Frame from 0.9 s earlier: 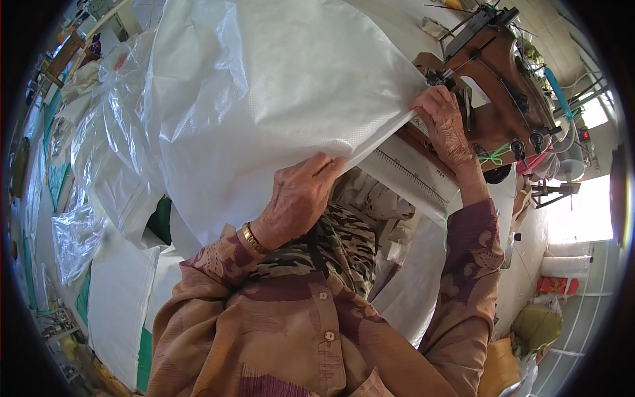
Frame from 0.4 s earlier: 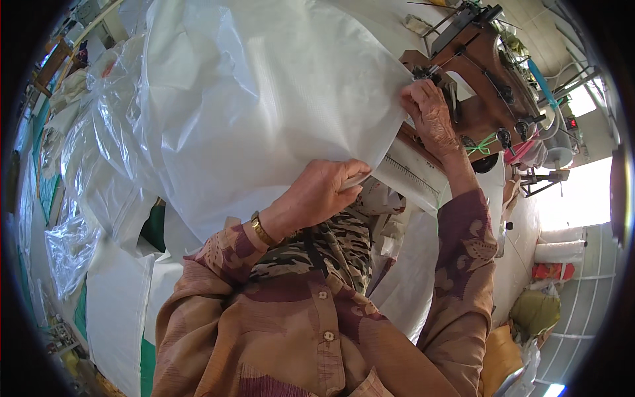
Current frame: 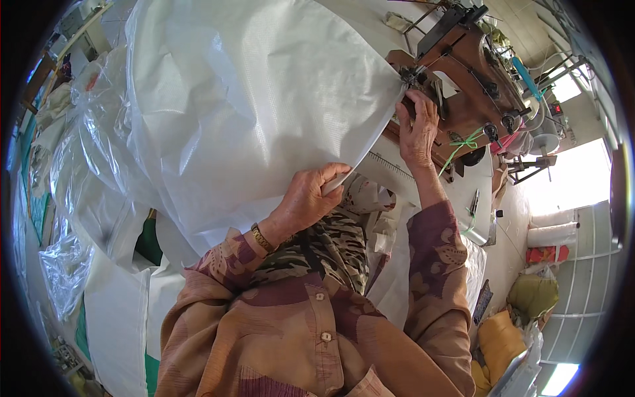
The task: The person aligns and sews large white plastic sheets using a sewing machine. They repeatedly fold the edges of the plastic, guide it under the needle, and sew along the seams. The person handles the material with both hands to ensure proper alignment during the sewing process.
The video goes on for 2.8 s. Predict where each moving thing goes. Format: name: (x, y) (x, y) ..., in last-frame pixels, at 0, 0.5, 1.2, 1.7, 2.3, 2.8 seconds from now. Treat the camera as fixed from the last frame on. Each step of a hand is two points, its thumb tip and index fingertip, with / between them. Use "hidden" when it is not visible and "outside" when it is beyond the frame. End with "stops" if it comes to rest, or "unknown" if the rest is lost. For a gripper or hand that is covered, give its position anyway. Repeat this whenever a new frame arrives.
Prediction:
large white plastic sheet: (253, 114) (252, 103) (248, 97) (255, 92) (247, 79) (251, 91)
left hand: (339, 188)/(346, 170) (339, 190)/(352, 172) (337, 188)/(350, 171) (347, 181)/(359, 166) (382, 109)/(388, 98) (285, 114)/(289, 95)
right hand: (397, 106)/(407, 93) (384, 112)/(399, 90) (467, 10)/(481, 10) (378, 119)/(374, 131) (386, 119)/(377, 125) (371, 127)/(363, 135)

